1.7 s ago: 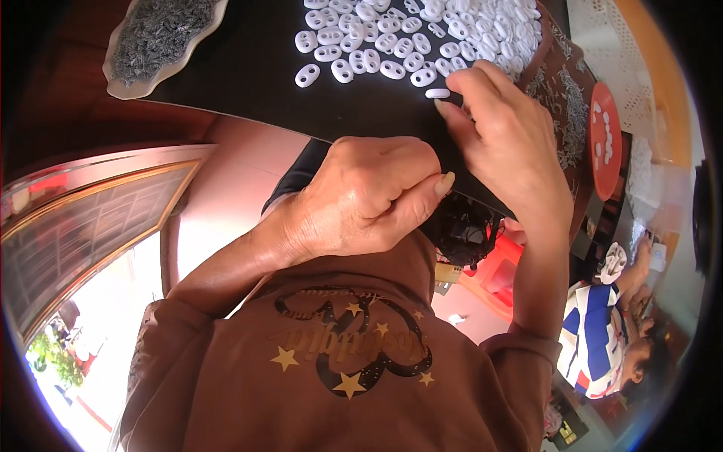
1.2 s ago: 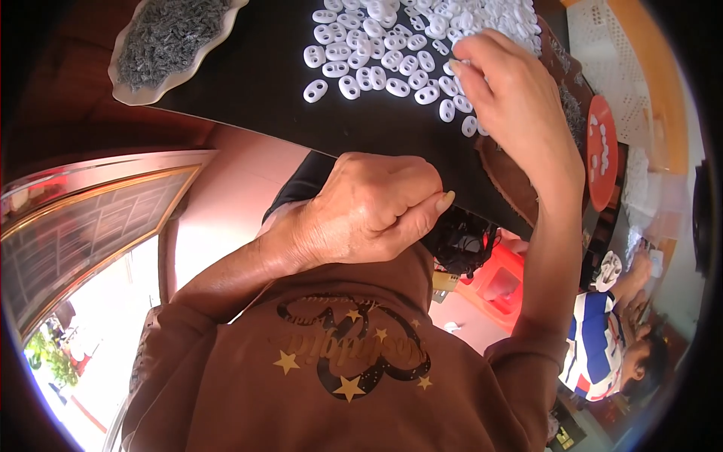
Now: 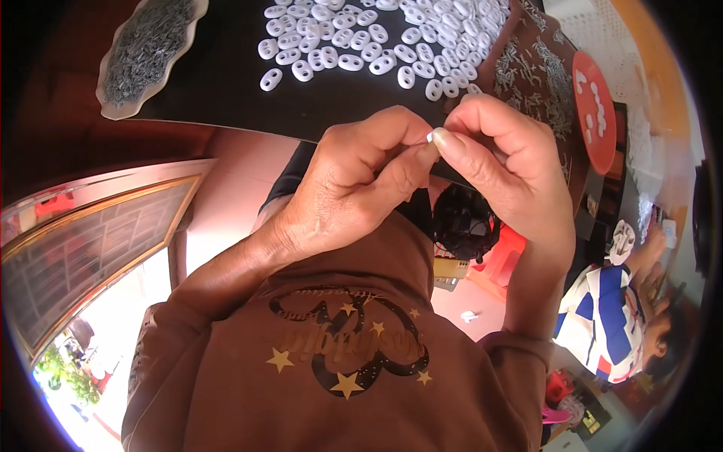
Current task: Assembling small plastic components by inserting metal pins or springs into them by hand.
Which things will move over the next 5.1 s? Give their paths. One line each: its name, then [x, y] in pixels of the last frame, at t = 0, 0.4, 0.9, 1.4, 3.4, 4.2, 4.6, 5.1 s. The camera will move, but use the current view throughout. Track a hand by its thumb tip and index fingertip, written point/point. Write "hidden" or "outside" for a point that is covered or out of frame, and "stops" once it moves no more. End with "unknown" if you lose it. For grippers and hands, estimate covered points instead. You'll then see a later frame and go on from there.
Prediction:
white plastic two-hole cord lock insert: [430, 137] [450, 162] [459, 161] [468, 160] [440, 118] [438, 114] [439, 122] [408, 107]
small metal coil spring: hidden hidden [564, 169] [563, 174] [451, 115] [445, 111] [435, 107] [421, 100]
left hand: [430, 154]/[436, 157] [445, 171]/[440, 177] unknown
right hand: [446, 139]/[459, 147] [474, 164]/[480, 160] [569, 181]/[571, 180] [568, 185]/[571, 185] [461, 104]/[462, 107] [453, 104]/[461, 102] [451, 114]/[456, 115] [425, 50]/[427, 39]

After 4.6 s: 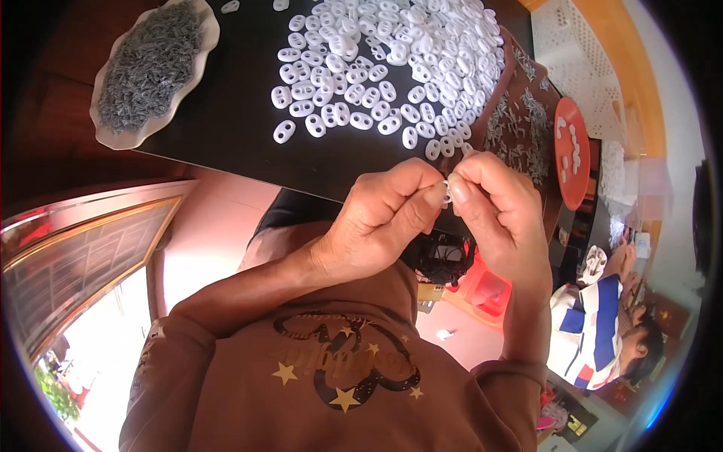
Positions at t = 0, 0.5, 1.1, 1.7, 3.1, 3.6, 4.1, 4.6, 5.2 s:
white plastic two-hole cord lock insert: [445, 192] [422, 179] [413, 181] [407, 191] [404, 191] [398, 187] stops
small metal coil spring: [446, 181] [434, 176] [425, 176] [420, 186] [417, 185] [411, 180] stops
white oval two-hole cord lock shell: [433, 148] [433, 148] [433, 148] [433, 148] [433, 148] [433, 148] [417, 118] [410, 114] [414, 104]
left hand: [434, 193]/[443, 203] [416, 182]/[411, 189] [405, 181]/[403, 190] [392, 191]/[396, 193] [390, 191]/[392, 196] [382, 186]/[388, 194] [378, 183]/[387, 193] [390, 190]/[386, 194] [389, 187]/[387, 197]
right hand: [458, 187]/[461, 188] [431, 112]/[435, 101] [425, 102]/[425, 89] [444, 116]/[440, 104] [439, 94]/[434, 82] [444, 139]/[437, 122] [430, 123]/[423, 107] [428, 127]/[423, 110] [430, 118]/[426, 106]

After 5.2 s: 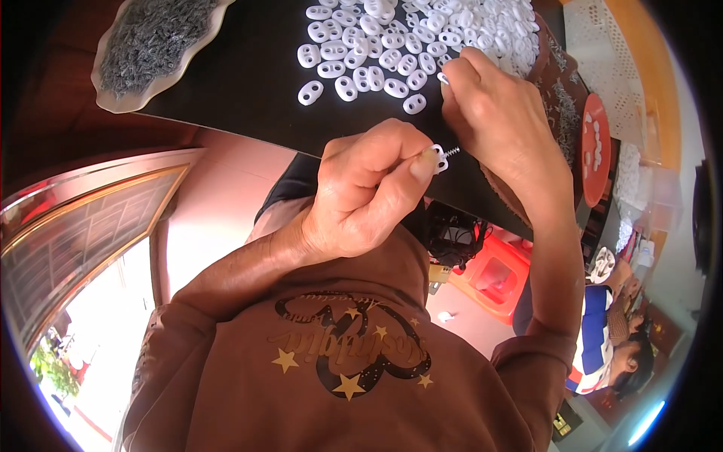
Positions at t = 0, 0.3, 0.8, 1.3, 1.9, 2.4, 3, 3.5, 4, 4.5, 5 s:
white plastic two-hole cord lock insert: [437, 159] [427, 129] [437, 120] [461, 168] [463, 182] [462, 180] [458, 153] [449, 142] [441, 128] [454, 132] [463, 158]
small metal coil spring: [452, 153] [441, 121] [452, 111] [475, 170] [476, 183] [476, 182] [471, 151] [464, 138] [454, 122] [468, 129] [475, 158]
white oval two-hole cord lock shell: [444, 78] [445, 99] [446, 146] [500, 185] [493, 195] [490, 192] [464, 136] [458, 155] [452, 161] [488, 144] [489, 160]
left hand: [425, 162]/[422, 172] [398, 127]/[418, 137] [421, 119]/[441, 132] [445, 158]/[448, 169] [460, 179]/[456, 188] [459, 177]/[454, 187] [443, 147]/[448, 165] [426, 131]/[441, 154] [414, 120]/[434, 141] [433, 122]/[446, 137] [455, 154]/[452, 170]
right hand: [465, 93]/[462, 81] [451, 136]/[445, 130] [455, 152]/[450, 152] [512, 164]/[491, 119] [495, 181]/[465, 125] [494, 176]/[465, 118] [477, 121]/[458, 101] [465, 143]/[452, 150] [461, 164]/[461, 160] [498, 130]/[489, 137] [488, 129]/[495, 151]

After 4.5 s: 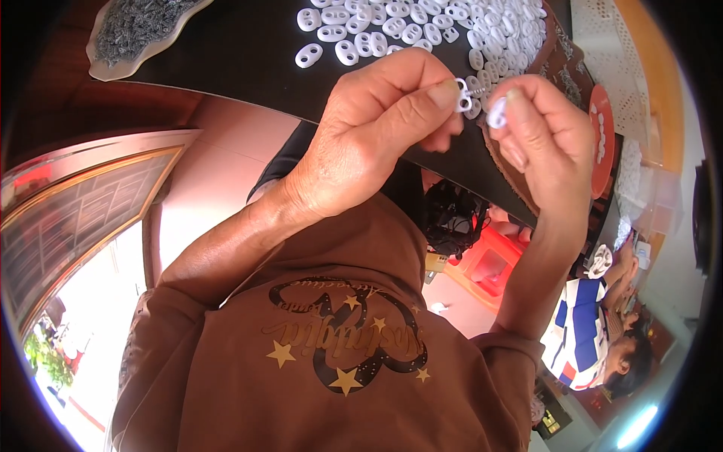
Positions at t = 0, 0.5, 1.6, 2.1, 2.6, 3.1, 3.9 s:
white plastic two-hole cord lock insert: [462, 95] [471, 124] [465, 98] [469, 113] [464, 125] [463, 132] hidden
small metal coil spring: [477, 93] [484, 125] hidden hidden hidden hidden hidden
white oval two-hole cord lock shell: [498, 112] [500, 128] [475, 96] [480, 104] [470, 125] [465, 133] [470, 133]
left hand: [439, 82]/[453, 101] [463, 119]/[459, 137] [453, 93]/[462, 118] [451, 93]/[461, 120] [453, 105]/[456, 137] [448, 110]/[435, 142] [452, 110]/[443, 138]
right hand: [508, 98]/[498, 108] [498, 95]/[504, 122] [485, 74]/[490, 102] [447, 134]/[481, 85] [447, 133]/[468, 109] [452, 136]/[463, 120] [451, 135]/[465, 113]

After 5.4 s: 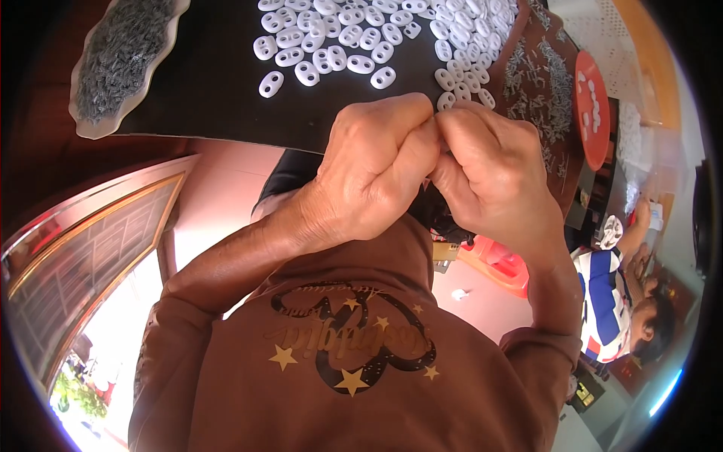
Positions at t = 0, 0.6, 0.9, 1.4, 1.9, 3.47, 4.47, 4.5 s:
white plastic two-hole cord lock insert: hidden hidden hidden [439, 136] [502, 101] hidden hidden hidden
white oval two-hole cord lock shell: hidden hidden hidden [443, 136] [507, 101] hidden hidden hidden
white plastic two-hole cord lock insert: [411, 29] [411, 29] [411, 29] [411, 29] [411, 29] [409, 16] [470, 97] [474, 98]
left hand: [424, 127]/[414, 142] [427, 125]/[408, 142] [422, 127]/[408, 147] [424, 117]/[414, 147] [426, 121]/[418, 144] [442, 153]/[411, 167] [445, 106]/[446, 108] [445, 103]/[448, 107]
right hand: [437, 149]/[447, 133] [443, 141]/[451, 136] [435, 144]/[451, 142] [464, 111]/[458, 121] [523, 97]/[514, 108] [421, 25]/[436, 25] [491, 104]/[497, 98] [496, 105]/[502, 100]

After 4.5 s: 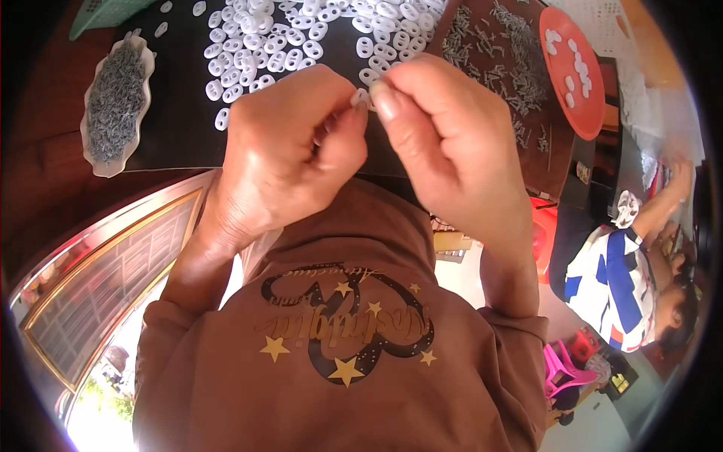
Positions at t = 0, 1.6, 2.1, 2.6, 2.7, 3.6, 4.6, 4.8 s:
white plastic two-hole cord lock insert: [361, 99] [425, 146] [424, 151] [422, 153] [423, 153] [420, 149] [401, 108] [380, 133]
small metal coil spring: hidden hidden hidden hidden hidden [540, 127] [409, 100] [313, 71]
left hand: [344, 109]/[346, 113] [420, 149]/[412, 165] [413, 154]/[409, 167] [411, 158]/[406, 169] [409, 157]/[404, 169] [408, 153]/[403, 169] [386, 105]/[416, 118] [366, 125]/[391, 142]
right hand: [381, 100]/[392, 92] [545, 124]/[547, 133] [542, 141]/[544, 138] [543, 143]/[545, 139] [548, 141]/[549, 137] [551, 133]/[551, 128] [435, 93]/[438, 88] [445, 75]/[444, 68]

